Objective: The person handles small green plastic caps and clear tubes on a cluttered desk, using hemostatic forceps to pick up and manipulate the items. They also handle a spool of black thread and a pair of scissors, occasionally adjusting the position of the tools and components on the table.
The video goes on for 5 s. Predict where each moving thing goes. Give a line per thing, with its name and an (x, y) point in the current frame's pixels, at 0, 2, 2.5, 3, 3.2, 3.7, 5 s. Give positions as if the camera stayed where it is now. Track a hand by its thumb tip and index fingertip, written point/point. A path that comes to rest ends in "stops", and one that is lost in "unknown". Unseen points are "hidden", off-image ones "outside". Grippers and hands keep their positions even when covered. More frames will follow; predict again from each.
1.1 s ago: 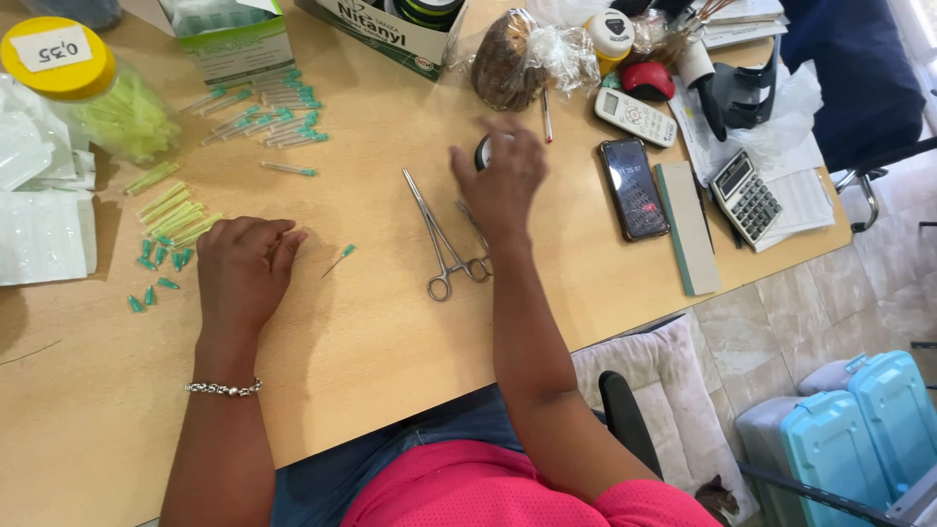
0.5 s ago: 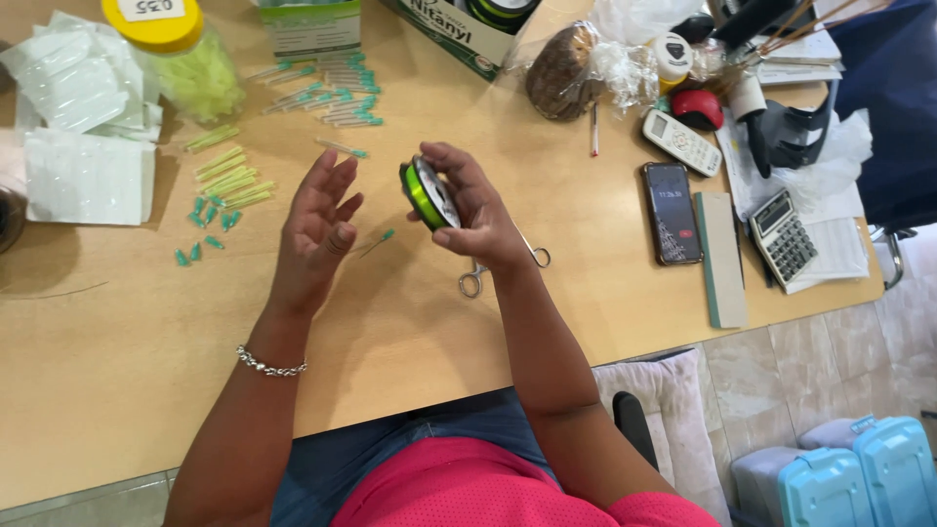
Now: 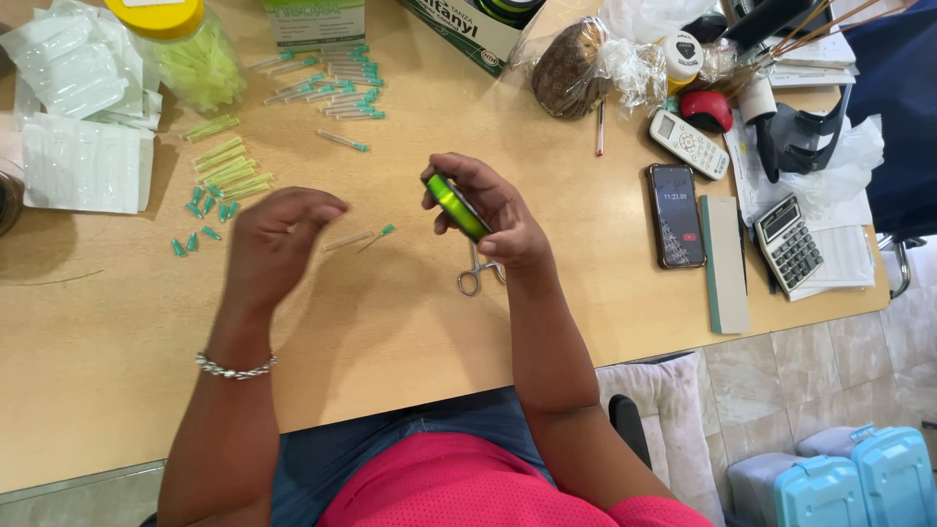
black spool of yellow-green line: (458, 206) (479, 286) (477, 274) (519, 259) (526, 207) (523, 169) (523, 169)
small steel scissors: (545, 242) (545, 242) (545, 242) (545, 242) (545, 242) (545, 242) (498, 175)
right hand: (487, 257)/(438, 160) (444, 267)/(433, 258) (432, 240)/(426, 246) (471, 251)/(476, 225) (472, 223)/(502, 181) (525, 193)/(541, 185) (487, 182)/(488, 208)

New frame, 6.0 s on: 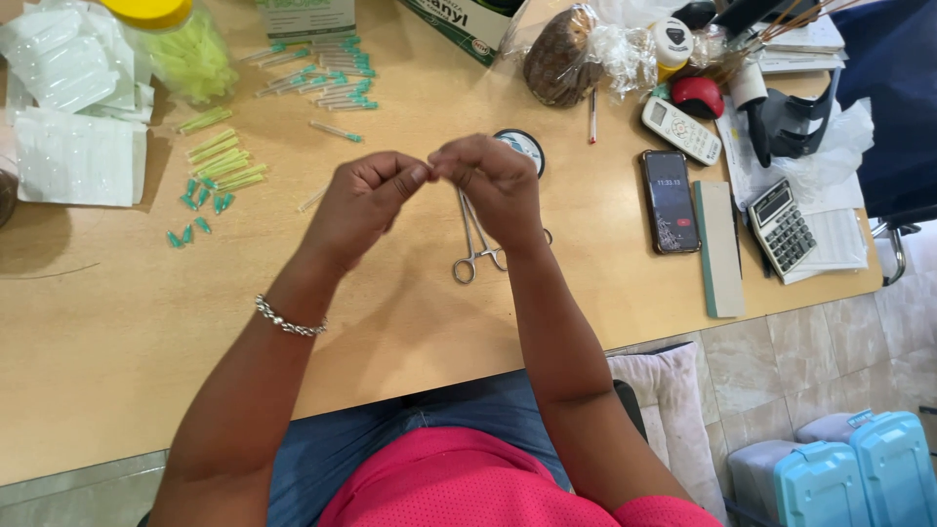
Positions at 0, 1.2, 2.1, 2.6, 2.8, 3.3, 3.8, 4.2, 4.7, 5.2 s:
needle with green plastic hub: hidden hidden (330, 168) (324, 165) (324, 166) (322, 165) (329, 169) (320, 165) (315, 162) (392, 210)
left hand: (423, 169)/(421, 175) (374, 192)/(373, 192) (330, 170)/(327, 161) (323, 167)/(319, 158) (324, 169)/(320, 159) (324, 168)/(319, 158) (329, 172)/(325, 160) (322, 168)/(312, 150) (316, 166)/(305, 147) (387, 213)/(368, 167)
right hand: (438, 162)/(442, 161) (445, 149)/(448, 147) (391, 199)/(388, 203) (393, 200)/(386, 201) (393, 201)/(386, 201) (394, 201)/(386, 202) (376, 202)/(380, 189) (376, 201)/(378, 197) (378, 203)/(382, 189) (391, 189)/(388, 188)

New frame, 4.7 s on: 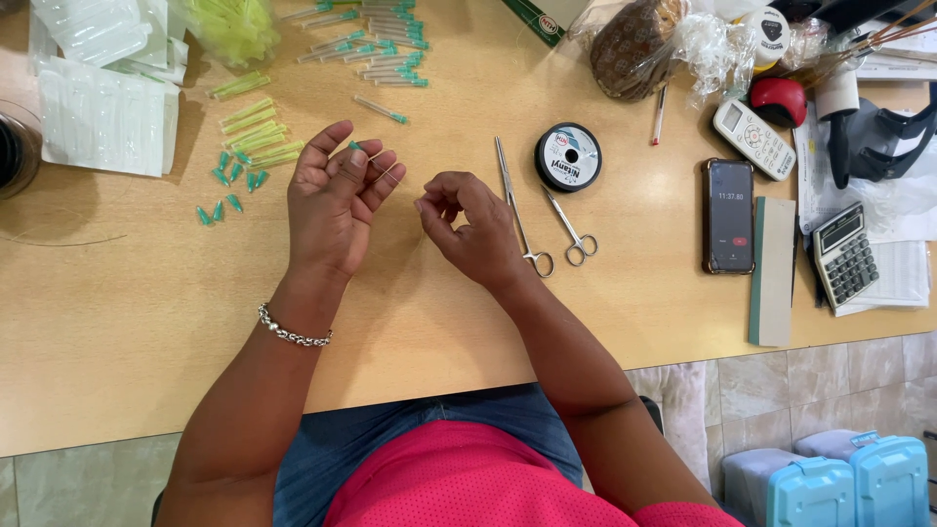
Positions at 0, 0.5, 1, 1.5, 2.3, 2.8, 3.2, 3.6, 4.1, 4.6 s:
needle with green plastic hub: (359, 148) (436, 206) (436, 210) (437, 224) (436, 214) stops
left hand: (360, 154)/(349, 130) (431, 211)/(414, 156) (435, 216)/(437, 205) stops
right hand: (424, 201)/(431, 188) (440, 189)/(437, 186) (607, 124)/(597, 130) (437, 197)/(441, 187) (450, 188)/(450, 180) (461, 178)/(459, 174) (481, 160)/(482, 164) (501, 145)/(503, 145) (455, 178)/(458, 177) (443, 194)/(446, 191)

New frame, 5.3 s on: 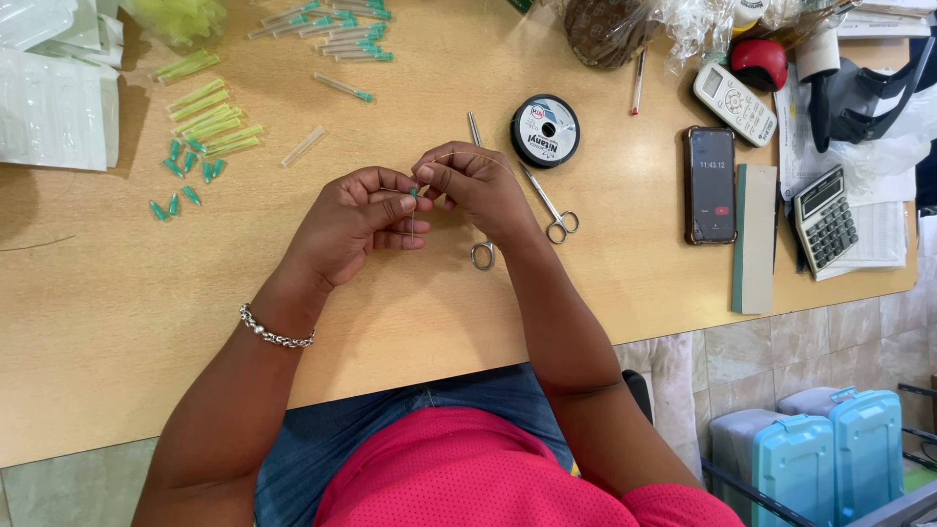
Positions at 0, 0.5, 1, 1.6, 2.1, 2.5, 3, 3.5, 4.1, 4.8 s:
steel hemostatic forceps: (486, 211) (486, 211) (486, 211) (503, 223) (504, 217) (480, 222) (356, 203) (369, 198) (359, 194) (354, 201)
needle with green plastic hub: (413, 196) (415, 198) (281, 120) (320, 140) (340, 150) (328, 144) (318, 135) (334, 137) (329, 132) (316, 129)
length of thin yellow line: hidden hidden hidden (355, 130) (289, 105) (281, 86) (321, 108) (356, 127) (270, 78) (257, 81)
left hand: (415, 200)/(415, 190) (416, 203)/(417, 194) (278, 128)/(280, 117) (308, 140)/(300, 134) (334, 156)/(320, 148) (324, 153)/(307, 148) (320, 143)/(300, 139) (325, 144)/(329, 132) (317, 138)/(325, 134) (311, 133)/(316, 139)
right hand: (419, 170)/(420, 169) (419, 169)/(420, 171) (427, 272)/(427, 252) (507, 269)/(531, 234) (529, 266)/(543, 239) (460, 289)/(480, 251) (373, 301)/(386, 276) (369, 292)/(400, 265) (366, 285)/(394, 262) (368, 285)/(394, 270)

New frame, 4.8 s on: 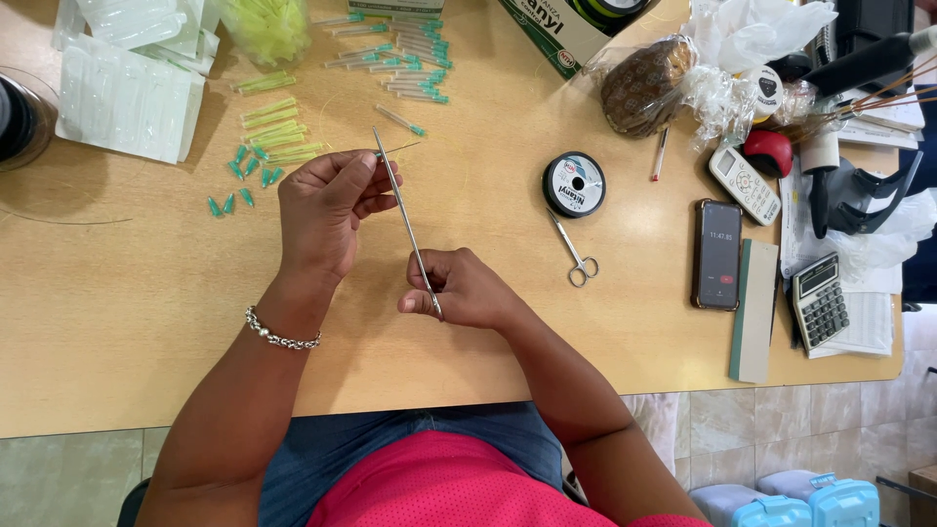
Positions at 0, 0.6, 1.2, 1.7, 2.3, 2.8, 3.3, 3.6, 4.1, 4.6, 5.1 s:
steel hemostatic forceps: (408, 224) (408, 223) (408, 222) (401, 218) (409, 224) (446, 274) (432, 280) stops
needle with green plastic hub: (379, 155) (378, 156) (375, 157) (371, 156) (379, 163) (363, 136) (419, 183) (429, 196) (446, 206) (420, 187) (267, 196)
length of thin yellow line: (337, 107) (334, 108) (336, 106) (334, 107) (347, 107) (373, 125) (397, 141) (411, 150) (410, 165) (488, 181) (604, 168)
left hand: (374, 158)/(377, 164) (372, 159)/(373, 166) (372, 157)/(372, 166) (366, 157)/(365, 169) (375, 165)/(379, 170) (352, 141)/(363, 137) (407, 185)/(425, 188) (419, 194)/(434, 200) (438, 205)/(440, 217) (411, 186)/(412, 200) (42, 123)/(26, 114)
right hand: (398, 303)/(422, 293) (399, 303)/(424, 294) (417, 309)/(430, 309) (415, 306)/(422, 311) (421, 323)/(432, 313) (493, 326)/(496, 279) (457, 274)/(459, 255) (444, 210)/(449, 198) (461, 202)/(459, 203) (591, 170)/(588, 170) (686, 179)/(689, 177)

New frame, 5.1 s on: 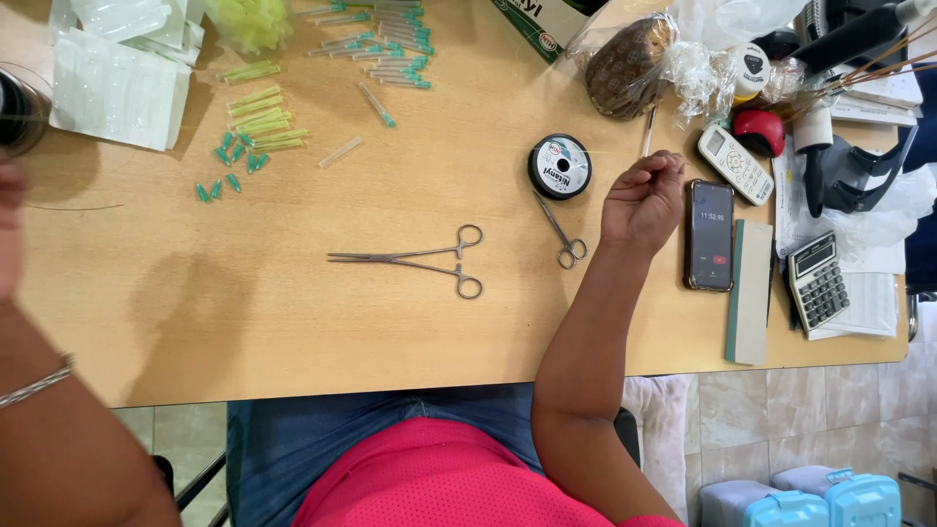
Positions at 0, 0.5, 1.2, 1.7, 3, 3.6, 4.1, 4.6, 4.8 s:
needle with green plastic hub: (258, 184) (111, 197) (220, 134) stops
length of thin yellow line: (593, 152) hidden hidden (430, 196) (443, 215) (448, 191) (442, 183) (463, 167) (461, 167)
left hand: (40, 115)/(25, 107) (115, 200)/(109, 182) (419, 221)/(413, 232) (424, 205)/(411, 206) (440, 217)/(442, 212) (439, 221)/(440, 217) stops
right hand: (674, 159)/(677, 157) (607, 145)/(617, 147) (430, 213)/(442, 219) (453, 195)/(462, 190) (444, 201)/(446, 205) (442, 205)/(447, 208) (450, 196)/(449, 202) stops

